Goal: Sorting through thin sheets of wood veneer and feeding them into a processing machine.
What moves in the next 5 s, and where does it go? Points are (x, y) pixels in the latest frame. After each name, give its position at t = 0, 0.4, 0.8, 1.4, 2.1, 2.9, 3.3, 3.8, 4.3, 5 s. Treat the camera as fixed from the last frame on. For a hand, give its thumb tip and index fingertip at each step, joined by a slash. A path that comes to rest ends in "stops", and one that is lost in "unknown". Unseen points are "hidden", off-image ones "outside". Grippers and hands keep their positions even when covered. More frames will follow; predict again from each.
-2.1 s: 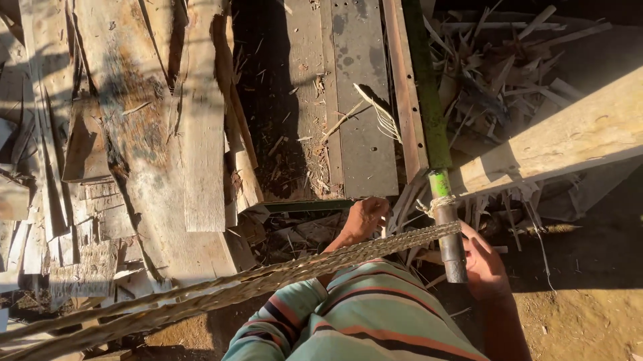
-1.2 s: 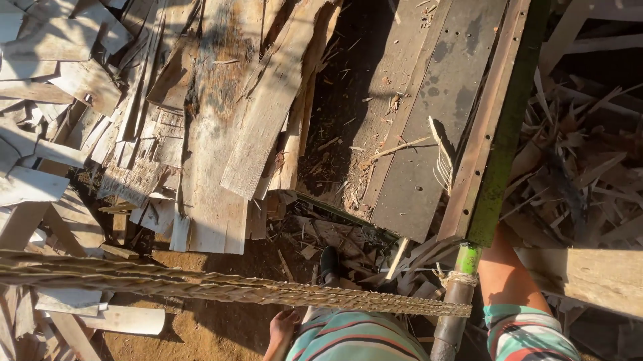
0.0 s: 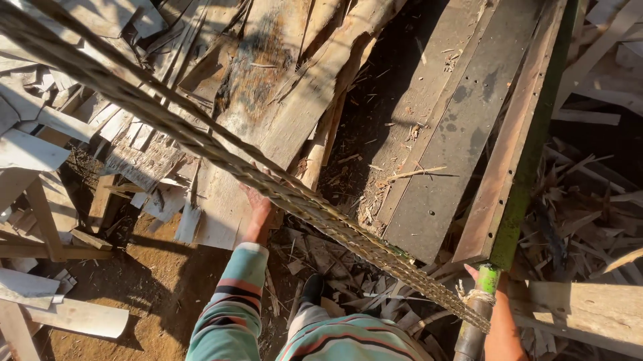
green cutter blade arm with metal handle: (522, 135) (522, 135) (522, 135) (522, 135) (522, 135) (500, 134) (500, 151) (496, 156) (497, 147) (493, 138)
narrow veneer strip: (313, 100) (313, 79) (316, 94) (393, 128) (447, 142) (462, 141) (466, 155) (469, 150) (467, 141) (464, 137)
left hand: (283, 180)/(262, 160) (280, 165)/(275, 158) (278, 151)/(284, 154) (345, 246)/(352, 236) (374, 251)/(383, 247) (407, 243)/(402, 222) (411, 245)/(406, 224) (423, 231)/(420, 210) (419, 217)/(418, 200) (418, 217)/(418, 200)
right hand: (493, 256)/(486, 250) (408, 306)/(407, 306) (378, 263)/(379, 258) (365, 238)/(373, 230) (447, 278)/(438, 265) (438, 307)/(458, 297) (434, 314)/(449, 304) (442, 319)/(459, 310) (444, 309)/(459, 304) (434, 302)/(445, 304)

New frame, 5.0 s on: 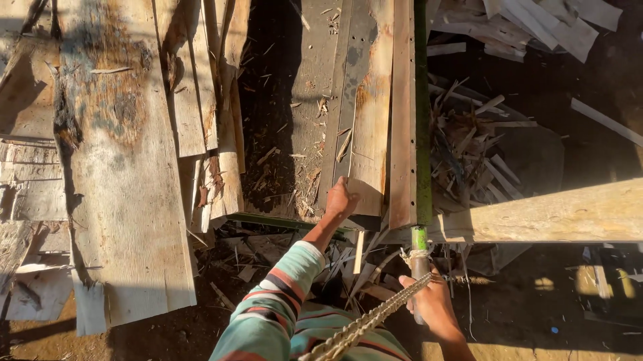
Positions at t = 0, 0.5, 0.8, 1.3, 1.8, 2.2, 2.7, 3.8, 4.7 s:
green cutter blade arm with metal handle: (412, 110) (422, 127) (432, 136) (429, 124) (434, 114) (439, 125) stops
narrow veneer strip: (374, 105) (370, 114) (353, 129) (356, 115) (354, 98) (321, 134) (319, 103) (331, 121) (277, 108)
left hand: (355, 194)/(348, 177) (345, 196)/(340, 180) (316, 222)/(307, 204) (342, 250)/(321, 213) (293, 246)/(294, 225) (268, 278)/(270, 251) (260, 223)/(260, 205) (274, 256)/(269, 223) (233, 223)/(232, 201)
right hand: (402, 276)/(409, 271) (409, 273)/(420, 271) (414, 274)/(425, 270) (414, 277)/(426, 278) (422, 283)/(428, 277) (426, 277)/(438, 280) (419, 306)/(429, 304) (296, 191)/(308, 186) (376, 205)/(380, 178)

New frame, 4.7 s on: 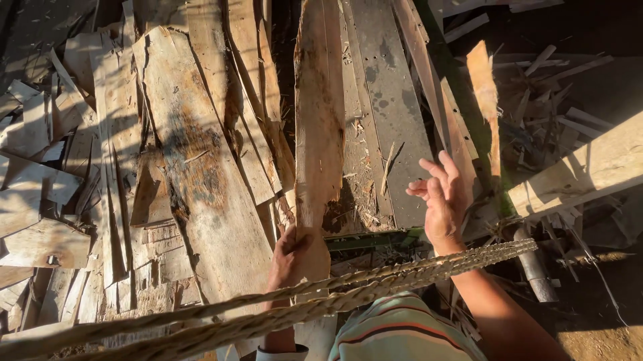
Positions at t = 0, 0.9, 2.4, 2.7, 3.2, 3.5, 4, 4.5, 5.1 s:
green cutter blade arm with metal handle: (457, 110) (457, 110) (457, 135) (453, 133) (443, 102) (455, 111) (463, 122) (471, 121) (473, 127)
narrow veneer strip: (320, 140) (308, 126) (310, 162) (298, 153) (317, 122) (369, 140) (373, 165) (413, 148) (413, 162)
left hand: (305, 241)/(300, 224) (275, 153)/(281, 141) (289, 160)/(288, 148) (282, 157)/(278, 147) (318, 100)/(320, 93) (353, 85)/(349, 85) (398, 278)/(379, 262) (409, 240)/(399, 213) (416, 270)/(401, 237)
right hand: (419, 191)/(418, 170) (392, 252)/(385, 244) (479, 285)/(496, 269) (482, 290)/(494, 275) (486, 272)/(504, 258) (488, 270)/(503, 256) (498, 275)/(504, 268) (500, 273)/(503, 269) (504, 276)/(507, 261)

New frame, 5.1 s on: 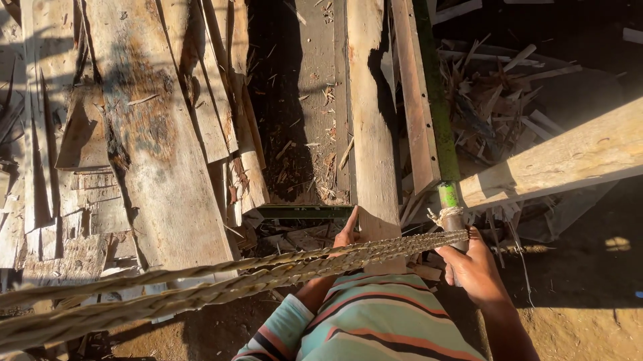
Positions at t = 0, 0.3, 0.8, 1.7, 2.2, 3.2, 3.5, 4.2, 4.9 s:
green cutter blade arm with metal handle: (424, 95) (418, 96) (417, 97) (417, 100) (413, 101) (421, 99) (404, 109) (402, 86) (397, 76)
narrow veneer strip: (374, 130) (375, 127) (382, 118) (385, 113) (378, 111) (383, 105) (372, 107) (343, 110) (270, 154)
left hand: (368, 238)/(356, 206) (362, 229)/(357, 197) (370, 206)/(365, 176) (374, 187)/(370, 159) (374, 181)/(367, 156) (370, 163)/(370, 139) (364, 172)/(360, 147) (340, 201)/(337, 190) (295, 227)/(287, 203)
right hand: (440, 247)/(445, 233) (439, 248)/(443, 234) (436, 245)/(442, 232) (431, 246)/(441, 237) (432, 250)/(446, 237) (433, 244)/(448, 235) (418, 251)/(430, 238) (424, 253)/(438, 248) (454, 247)/(448, 237)

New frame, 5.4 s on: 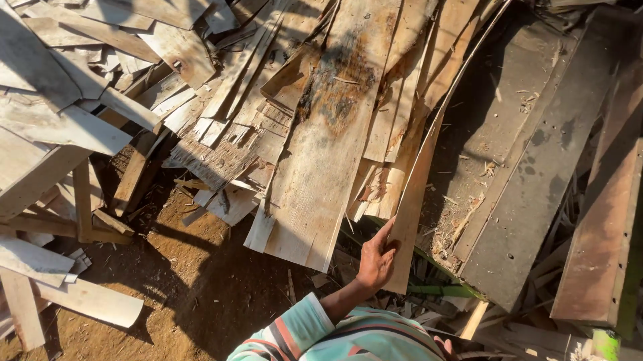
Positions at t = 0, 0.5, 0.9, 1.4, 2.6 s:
narrow veneer strip: (427, 150) (216, 103) (22, 68) (22, 68) hidden
wide veneer sheet with dark stain: (337, 110) (337, 110) (337, 110) (344, 116) (452, 165)
left hand: (389, 248)/(393, 216) (249, 165)/(228, 149) (285, 201)/(255, 186) (288, 229)/(272, 224) (372, 272)/(375, 258)

